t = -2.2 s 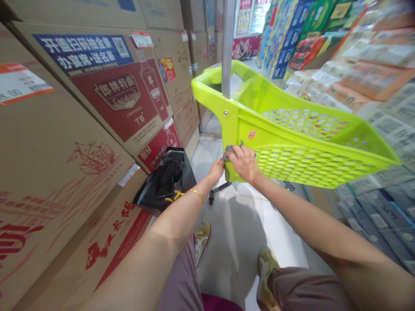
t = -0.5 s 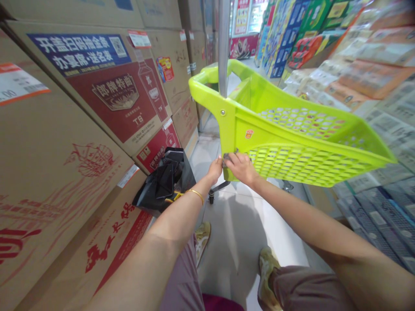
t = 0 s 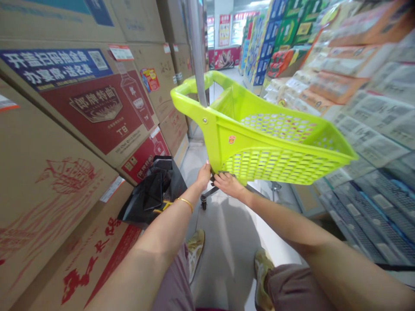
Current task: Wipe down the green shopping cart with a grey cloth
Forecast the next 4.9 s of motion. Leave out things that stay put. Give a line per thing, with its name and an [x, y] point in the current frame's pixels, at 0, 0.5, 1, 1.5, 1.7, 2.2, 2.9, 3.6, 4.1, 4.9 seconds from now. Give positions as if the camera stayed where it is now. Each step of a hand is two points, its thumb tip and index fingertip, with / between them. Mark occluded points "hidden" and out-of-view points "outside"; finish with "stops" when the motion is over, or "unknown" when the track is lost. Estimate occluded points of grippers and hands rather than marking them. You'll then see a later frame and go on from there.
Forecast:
grey cloth: [216, 177] [219, 145] [220, 152] [214, 151] [219, 152] [218, 153] [235, 125] [243, 125] [240, 125] [239, 123]
left hand: [208, 161]/[215, 165] [204, 147]/[212, 149] [210, 145]/[213, 148] [211, 149]/[213, 149] [209, 148]/[213, 151] [209, 148]/[213, 149] [229, 139]/[226, 124] [228, 137]/[233, 124] [225, 138]/[232, 125] [226, 136]/[235, 127]
right hand: [217, 183]/[216, 182] [221, 152]/[217, 148] [221, 159]/[217, 156] [221, 155]/[216, 151] [221, 158]/[216, 155] [221, 158]/[216, 154] [241, 131]/[233, 126] [251, 124]/[247, 117] [248, 129]/[243, 118] [248, 128]/[240, 115]

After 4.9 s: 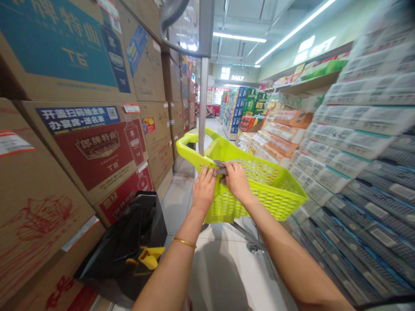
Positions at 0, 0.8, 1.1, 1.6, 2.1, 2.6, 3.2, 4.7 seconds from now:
green shopping cart: [236, 175] [237, 175] [235, 174] [231, 176] [231, 177] [227, 174] stops
grey cloth: [222, 169] [226, 171] [237, 176] [233, 178] [236, 180] [217, 175] [230, 180] [228, 202]
left hand: [212, 179]/[218, 172] [217, 180]/[222, 174] [219, 179]/[222, 173] [214, 179]/[219, 173] [219, 191]/[221, 186] [219, 196]/[221, 193] [221, 196]/[219, 197] [222, 202]/[221, 203]
right hand: [229, 174]/[222, 163] [231, 175]/[226, 166] [239, 177]/[235, 171] [240, 182]/[232, 171] [243, 185]/[236, 173] [224, 182]/[218, 169] [239, 186]/[232, 174] [228, 208]/[223, 203]

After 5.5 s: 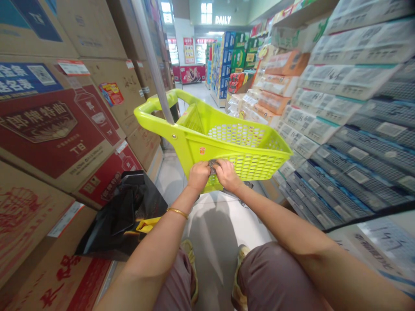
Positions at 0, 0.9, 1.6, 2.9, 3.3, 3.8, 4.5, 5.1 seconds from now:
grey cloth: [213, 165] [214, 166] [213, 158] [215, 176] [212, 158] [214, 179] [213, 174] [215, 168]
right hand: [216, 170]/[212, 166] [216, 171]/[211, 166] [220, 162]/[213, 157] [216, 182]/[213, 180] [218, 161]/[212, 155] [216, 183]/[213, 180] [215, 180]/[212, 177] [220, 170]/[213, 167]

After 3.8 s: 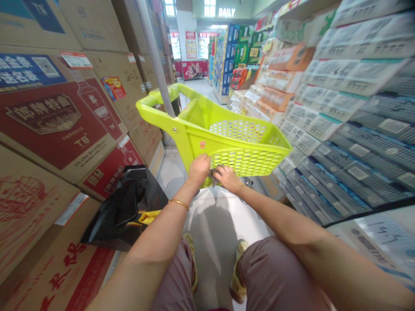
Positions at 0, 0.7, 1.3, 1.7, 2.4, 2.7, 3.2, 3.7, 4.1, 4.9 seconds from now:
grey cloth: [215, 174] [213, 169] [215, 163] [214, 154] [217, 169] [212, 155] [216, 171] [217, 160] [218, 176] [219, 158]
left hand: [208, 162]/[208, 163] [207, 162]/[206, 164] [205, 165]/[205, 164] [210, 163]/[210, 164] [210, 166]/[211, 164] [207, 167]/[208, 168] [210, 165]/[211, 164] [210, 167]/[210, 169] [210, 167]/[212, 162] [213, 172]/[212, 171]
right hand: [216, 178]/[213, 175] [216, 175]/[213, 172] [220, 165]/[213, 162] [219, 157]/[213, 153] [218, 173]/[215, 170] [218, 161]/[213, 156] [217, 179]/[214, 177] [217, 169]/[213, 166] [220, 179]/[217, 176] [223, 163]/[217, 158]

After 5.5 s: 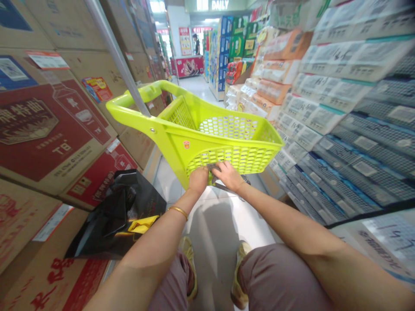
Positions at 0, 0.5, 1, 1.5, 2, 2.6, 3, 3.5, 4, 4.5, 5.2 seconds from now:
grey cloth: [213, 168] [211, 162] [212, 163] [212, 170] [217, 161] [217, 156] [221, 158] [222, 152] [220, 163] [215, 146] [216, 151]
left hand: [204, 172]/[205, 171] [205, 172]/[205, 174] [204, 172]/[205, 173] [204, 172]/[205, 174] [211, 169]/[211, 166] [209, 165]/[208, 165] [209, 167]/[210, 162] [211, 163]/[212, 159] stops
right hand: [215, 174]/[212, 172] [213, 173]/[211, 171] [214, 167]/[210, 164] [215, 178]/[212, 177] [222, 165]/[219, 155] [219, 169]/[215, 157] [225, 165]/[218, 162] [225, 159]/[219, 156] [221, 171]/[217, 168] [219, 152]/[215, 147] [220, 155]/[216, 153]

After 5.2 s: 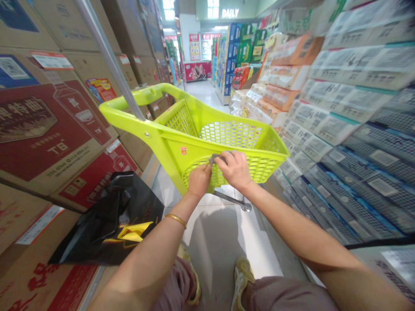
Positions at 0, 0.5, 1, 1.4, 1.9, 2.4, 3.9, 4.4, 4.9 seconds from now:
grey cloth: [215, 159] [219, 174] [216, 161] [219, 178] [218, 174] [218, 182] [217, 162] [220, 182] [219, 158]
left hand: [210, 170]/[210, 168] [209, 170]/[211, 165] [210, 170]/[210, 168] [209, 172]/[211, 165] [209, 179]/[211, 173] [210, 178]/[212, 173] [210, 176]/[211, 175] [210, 177]/[211, 174] [220, 175]/[218, 170]
right hand: [219, 163]/[215, 161] [217, 183]/[217, 183] [219, 167]/[215, 163] [219, 186]/[217, 184] [223, 177]/[217, 173] [220, 186]/[218, 183] [223, 165]/[218, 160] [220, 188]/[217, 186] [227, 159]/[221, 154]

